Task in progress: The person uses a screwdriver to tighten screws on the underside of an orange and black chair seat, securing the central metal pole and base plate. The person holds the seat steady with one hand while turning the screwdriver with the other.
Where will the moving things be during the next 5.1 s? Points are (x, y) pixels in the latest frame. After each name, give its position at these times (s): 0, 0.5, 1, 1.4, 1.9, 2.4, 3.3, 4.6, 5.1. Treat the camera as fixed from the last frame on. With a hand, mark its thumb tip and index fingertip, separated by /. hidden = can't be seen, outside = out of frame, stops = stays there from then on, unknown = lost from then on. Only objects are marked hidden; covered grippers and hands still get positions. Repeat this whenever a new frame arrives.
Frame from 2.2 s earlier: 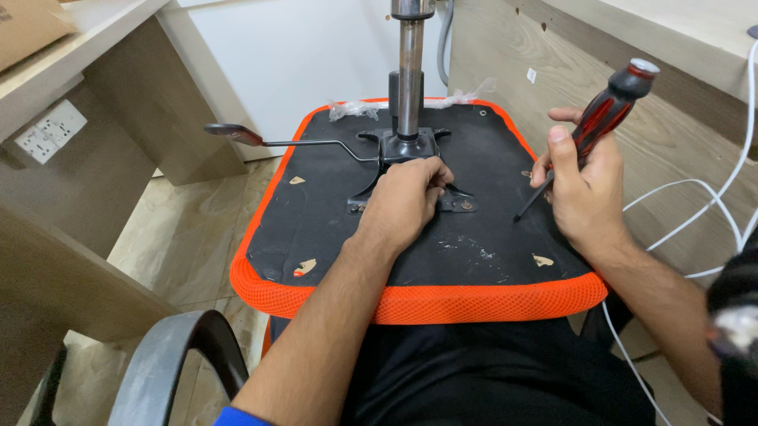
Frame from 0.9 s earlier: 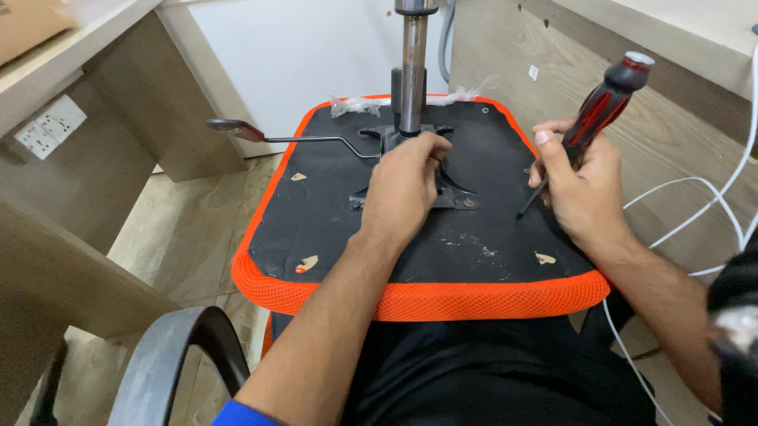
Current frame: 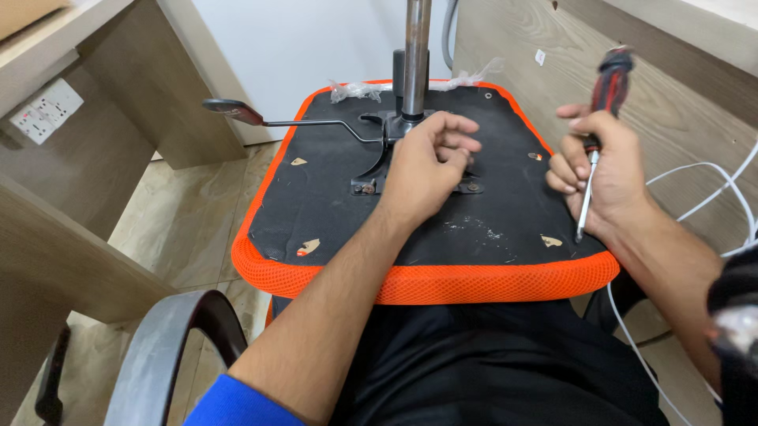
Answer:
red and black screwdriver: (599, 136) (541, 161) (537, 162) (530, 168) (529, 167) (542, 167) (540, 169) (530, 157) (528, 157)
left hand: (461, 154)/(470, 135) (497, 162)/(495, 135) (483, 168)/(488, 90) (435, 137)/(409, 80) (426, 138)/(385, 94) (417, 149)/(388, 112) (408, 149)/(379, 127) (389, 150)/(367, 117) (410, 139)/(381, 102)
right hand: (578, 122)/(565, 113) (503, 155)/(505, 159) (499, 163)/(503, 167) (500, 162)/(492, 162) (507, 168)/(508, 160) (522, 175)/(566, 113) (519, 171)/(542, 122) (514, 161)/(526, 112) (512, 162)/(522, 115)

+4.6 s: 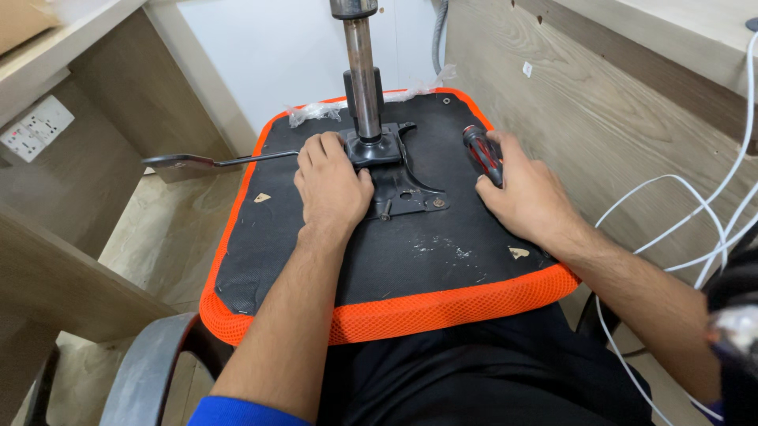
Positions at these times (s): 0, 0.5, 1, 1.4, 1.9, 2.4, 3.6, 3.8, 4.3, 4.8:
left hand: (363, 173)/(339, 142) (382, 162)/(351, 127) (382, 160)/(353, 129) (384, 165)/(356, 133) (391, 176)/(348, 141) (405, 169)/(355, 132) (413, 174)/(360, 126) (420, 177)/(386, 147) (417, 195)/(399, 199) (425, 198)/(404, 204)

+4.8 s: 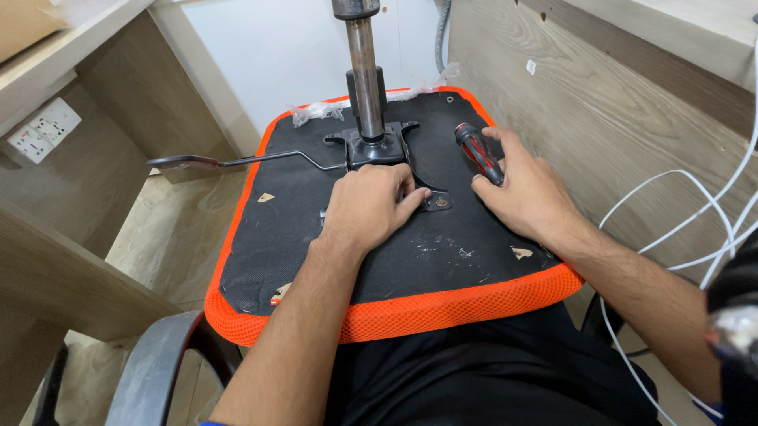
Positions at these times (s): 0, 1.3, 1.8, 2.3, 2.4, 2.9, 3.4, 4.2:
red and black screwdriver: (495, 175) (551, 155) (569, 149) (546, 163) (541, 168) (534, 178) (533, 177) (547, 161)
small dark metal screw: hidden (522, 147) (541, 149) (523, 185) (519, 191) hidden hidden (499, 193)
left hand: (425, 196)/(405, 201) (507, 242)/(487, 185) (529, 278)/(518, 186) (535, 257)/(514, 190) (536, 252)/(504, 182) (511, 205)/(500, 188) (503, 197)/(501, 179) (499, 210)/(484, 199)
right hand: (482, 184)/(492, 130) (524, 132)/(536, 122) (535, 136)/(553, 116) (512, 170)/(503, 124) (505, 174)/(495, 131) (498, 182)/(491, 132) (493, 181)/(488, 129) (513, 144)/(494, 125)

